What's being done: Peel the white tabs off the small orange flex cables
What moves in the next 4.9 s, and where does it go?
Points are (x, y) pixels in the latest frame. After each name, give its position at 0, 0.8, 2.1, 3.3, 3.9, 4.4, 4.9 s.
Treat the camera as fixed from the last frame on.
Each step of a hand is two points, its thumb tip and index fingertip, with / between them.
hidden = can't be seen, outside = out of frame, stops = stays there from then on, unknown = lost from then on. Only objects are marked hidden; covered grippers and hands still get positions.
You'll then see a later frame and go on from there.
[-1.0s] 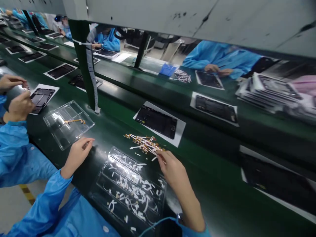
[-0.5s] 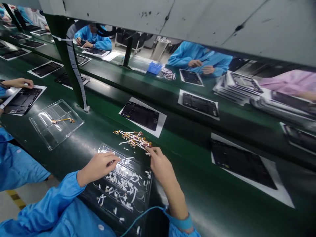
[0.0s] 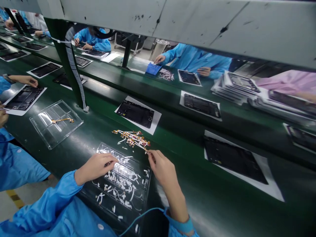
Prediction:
small orange flex cable: hidden (148, 151) (128, 176) (123, 179) (124, 179) (125, 178) (127, 182)
left hand: (114, 162)/(118, 162) (110, 162)/(115, 163) (125, 176)/(130, 177) (121, 174)/(123, 175) (120, 172)/(121, 175) (122, 172)/(125, 174) (125, 177)/(126, 176)
right hand: (151, 154)/(149, 153) (150, 149)/(148, 151) (129, 181)/(126, 180) (125, 181)/(122, 179) (125, 183)/(122, 183) (127, 181)/(124, 182) (128, 180)/(124, 179)

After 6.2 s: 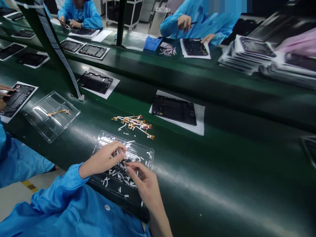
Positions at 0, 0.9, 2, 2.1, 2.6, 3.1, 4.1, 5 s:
small orange flex cable: (125, 162) (127, 164) (148, 176) (137, 176) (127, 167) (128, 163) (129, 154) (128, 153)
left hand: (124, 153)/(126, 155) (127, 165)/(130, 163) (123, 158)/(124, 157) (130, 173)/(132, 167) (124, 166)/(126, 166) (125, 164)/(126, 165) (129, 155)/(130, 158) (126, 155)/(130, 162)
right hand: (127, 166)/(125, 165) (128, 167)/(123, 166) (140, 178)/(143, 158) (131, 179)/(132, 157) (130, 170)/(126, 156) (131, 166)/(128, 164) (136, 166)/(133, 168) (130, 157)/(130, 155)

